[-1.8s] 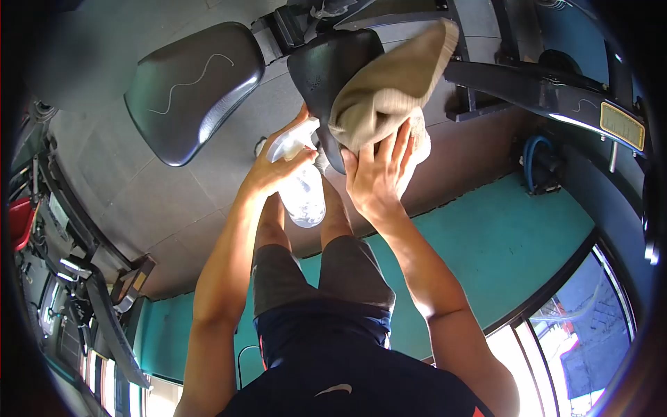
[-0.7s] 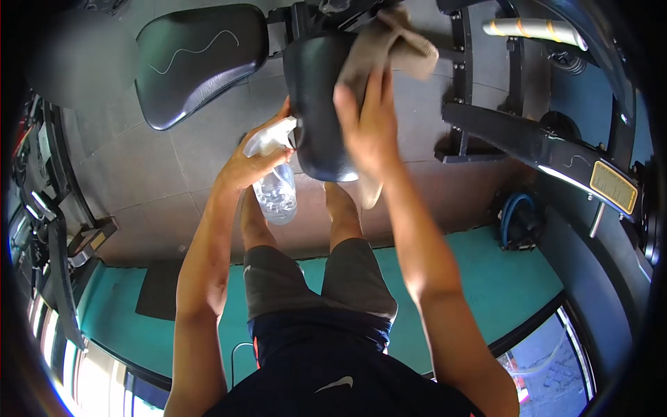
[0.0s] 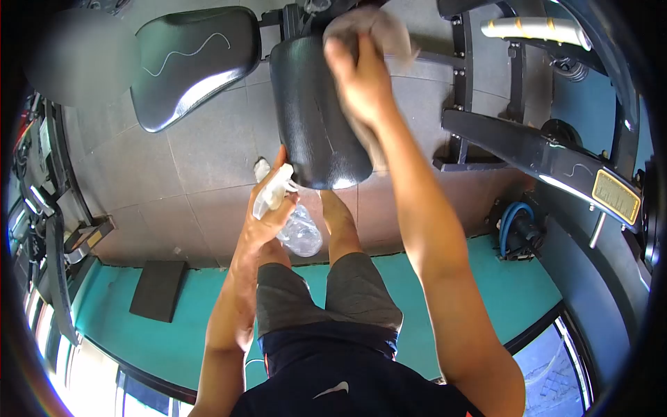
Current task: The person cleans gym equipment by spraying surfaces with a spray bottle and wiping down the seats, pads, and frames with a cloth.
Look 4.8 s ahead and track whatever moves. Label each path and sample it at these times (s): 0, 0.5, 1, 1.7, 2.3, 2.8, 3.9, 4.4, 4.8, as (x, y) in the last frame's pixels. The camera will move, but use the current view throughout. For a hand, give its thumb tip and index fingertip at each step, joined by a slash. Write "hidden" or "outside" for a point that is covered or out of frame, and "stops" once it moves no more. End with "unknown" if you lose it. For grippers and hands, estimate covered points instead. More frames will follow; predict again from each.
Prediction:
clear spray bottle with white trigger: (290, 216) (302, 227) (287, 227) (300, 221) (316, 234) (298, 231) (301, 235) (298, 233) (298, 227)
tan cleaning cloth: (370, 68) (366, 70) (361, 89) (360, 108) (359, 119) (374, 136) (347, 102) (344, 120) (358, 128)
left hand: (291, 198)/(284, 152) (303, 209)/(280, 162) (291, 207)/(272, 159) (303, 203)/(296, 161) (314, 216)/(288, 168) (296, 216)/(286, 171) (300, 213)/(298, 184) (302, 216)/(284, 167) (302, 209)/(287, 164)
right hand: (326, 47)/(351, 39) (332, 62)/(346, 57) (344, 77)/(368, 53) (332, 74)/(376, 41) (316, 118)/(360, 74) (389, 84)/(368, 88) (284, 101)/(304, 54) (303, 178)/(334, 129) (322, 178)/(369, 130)

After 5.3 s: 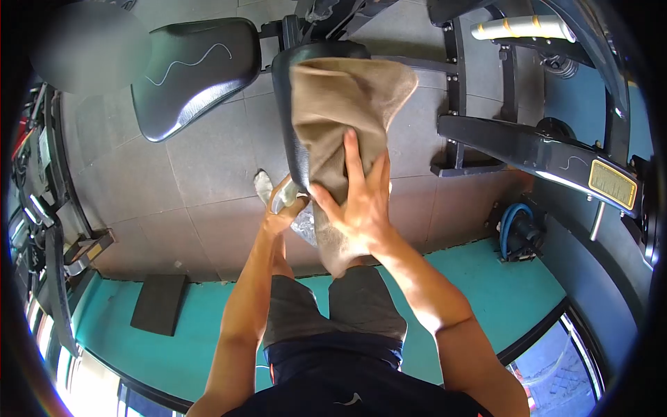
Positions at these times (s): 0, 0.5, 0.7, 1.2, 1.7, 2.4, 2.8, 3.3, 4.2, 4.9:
clear spray bottle with white trigger: (301, 218) (310, 238) (312, 233) (296, 232) (275, 217) (187, 130) (129, 163) (116, 195) (121, 190) (107, 201)
tan cleaning cloth: (344, 141) (356, 115) (365, 119) (348, 130) (384, 212) (385, 260) (265, 107) (224, 62) (191, 66) (156, 102)
left hand: (304, 200)/(299, 164) (310, 219)/(283, 174) (307, 212)/(296, 176) (310, 212)/(280, 174) (274, 198)/(274, 184) (204, 96)/(202, 95) (141, 142)/(140, 130) (122, 179)/(120, 182) (127, 178)/(124, 179) (115, 191)/(112, 188)
right hand: (313, 188)/(352, 130) (332, 105)/(379, 85) (345, 96)/(379, 75) (322, 172)/(365, 127) (412, 168)/(404, 167) (391, 243)/(393, 244) (220, 121)/(248, 110) (200, 72)/(227, 46) (157, 69)/(171, 58) (142, 135)/(139, 110)

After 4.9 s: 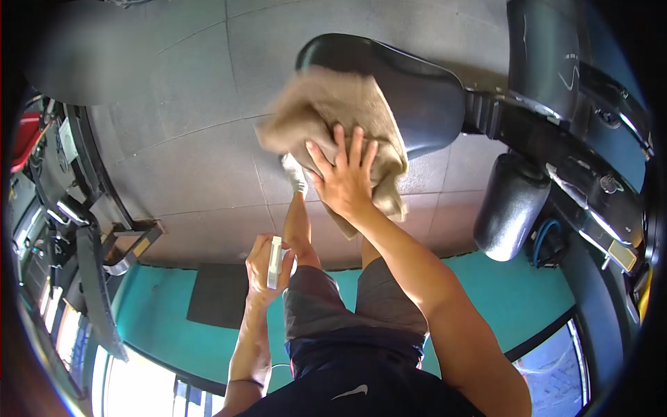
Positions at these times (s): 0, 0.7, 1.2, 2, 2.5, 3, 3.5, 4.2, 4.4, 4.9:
clear spray bottle with white trigger: (278, 264) (255, 276) (259, 261) (268, 258) (248, 262) (237, 268) (243, 261) (273, 254) (274, 248) (269, 262)
tan cleaning cloth: (336, 138) (456, 118) (410, 119) (425, 100) (319, 134) (333, 146) (372, 120) (406, 111) (443, 101) (406, 125)
left hand: (290, 252)/(285, 248) (267, 264)/(260, 261) (273, 251)/(268, 248) (282, 247)/(278, 242) (254, 250)/(250, 246) (241, 257)/(239, 253) (253, 250)/(249, 247) (284, 247)/(280, 242) (288, 240)/(282, 236) (286, 253)/(283, 251)
right hand: (309, 173)/(309, 144) (457, 96)/(467, 101) (386, 114)/(406, 106) (415, 44)/(421, 48) (291, 137)/(289, 121) (325, 148)/(320, 120) (335, 114)/(367, 95) (374, 107)/(414, 90) (434, 60)/(448, 53) (364, 134)/(412, 117)

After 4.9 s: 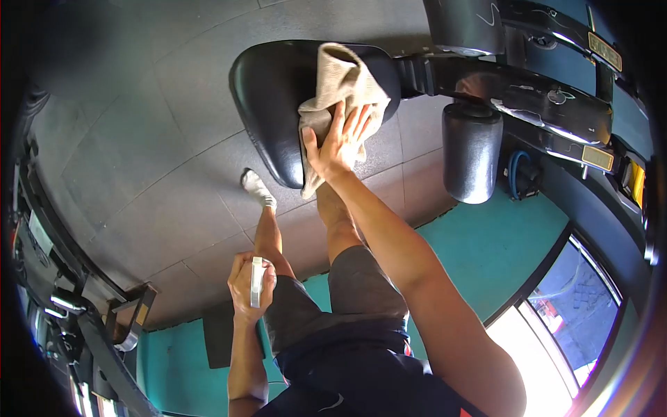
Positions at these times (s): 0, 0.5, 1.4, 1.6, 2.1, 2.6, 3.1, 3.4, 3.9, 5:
clear spray bottle with white trigger: (258, 280) (277, 254) (247, 278) (237, 285) (239, 275) (260, 264) (171, 346) (84, 341) (30, 151) outside
tan cleaning cloth: (342, 109) (382, 81) (260, 90) (261, 157) (287, 140) (292, 181) (320, 190) outside (298, 133) outside
left hand: (271, 267)/(267, 266) (290, 243)/(285, 240) (252, 265)/(248, 262) (241, 275)/(237, 271) (244, 265)/(236, 259) (264, 254)/(256, 248) (133, 334)/(133, 326) (55, 328)/(51, 313) unknown
right hand: (305, 132)/(346, 100) (366, 43)/(376, 48) (234, 128)/(240, 113) (272, 181)/(241, 176) (287, 167)/(293, 138) (348, 154)/(346, 149) (350, 170)/(334, 170) (521, 102)/(456, 48) (387, 132)/(348, 117) outside

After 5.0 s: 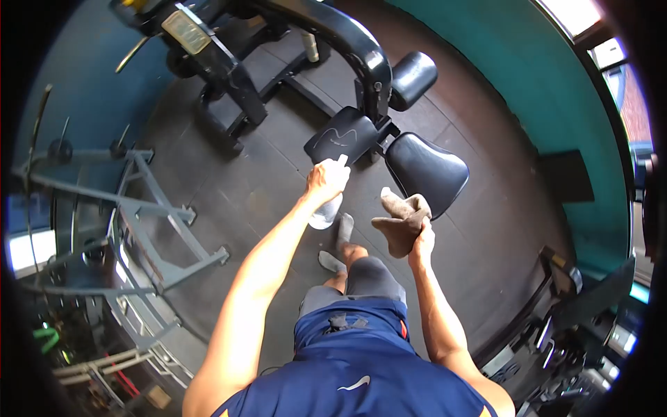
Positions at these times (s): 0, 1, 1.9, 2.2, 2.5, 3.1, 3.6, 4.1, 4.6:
clear spray bottle with white trigger: (328, 200) (304, 176) (305, 180) (305, 180) (301, 185) (295, 183) (295, 192) (298, 180) (300, 190)
tan cleaning cloth: (402, 221) (373, 131) (353, 153) (354, 157) (365, 148) (364, 153) (356, 151) (349, 150) (358, 148)
left hand: (346, 168)/(341, 168) (309, 181)/(311, 149) (311, 185)/(311, 152) (308, 182)/(311, 148) (305, 179)/(308, 154) (300, 170)/(311, 164) (300, 173)/(312, 173) (305, 176)/(306, 145) (302, 176)/(314, 167)
right hand: (426, 217)/(414, 214) (351, 130)/(377, 139) (333, 159)/(355, 155) (341, 157)/(358, 157) (357, 139)/(374, 141) (368, 127)/(367, 140) (358, 131)/(385, 132) (332, 157)/(356, 150) (345, 137)/(357, 134)

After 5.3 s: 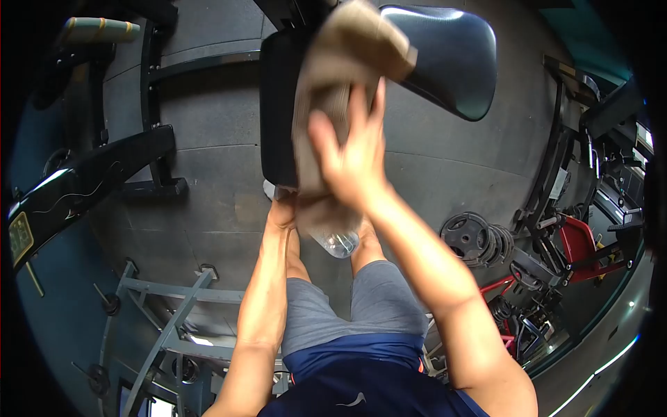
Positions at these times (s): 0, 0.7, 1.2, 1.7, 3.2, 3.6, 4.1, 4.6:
clear spray bottle with white trigger: (327, 231) (327, 239) (320, 235) (312, 237) hidden (66, 325) (82, 326) (104, 336)
tan cleaning cloth: (340, 104) (370, 116) (366, 110) (365, 84) hidden hidden hidden hidden
left hand: (310, 188)/(310, 165) (307, 212)/(298, 189) (320, 226)/(272, 184) (303, 216)/(291, 186) unknown
right hand: (312, 125)/(355, 78) (372, 108)/(356, 94) (329, 150)/(359, 113) (360, 54)/(348, 47) unknown

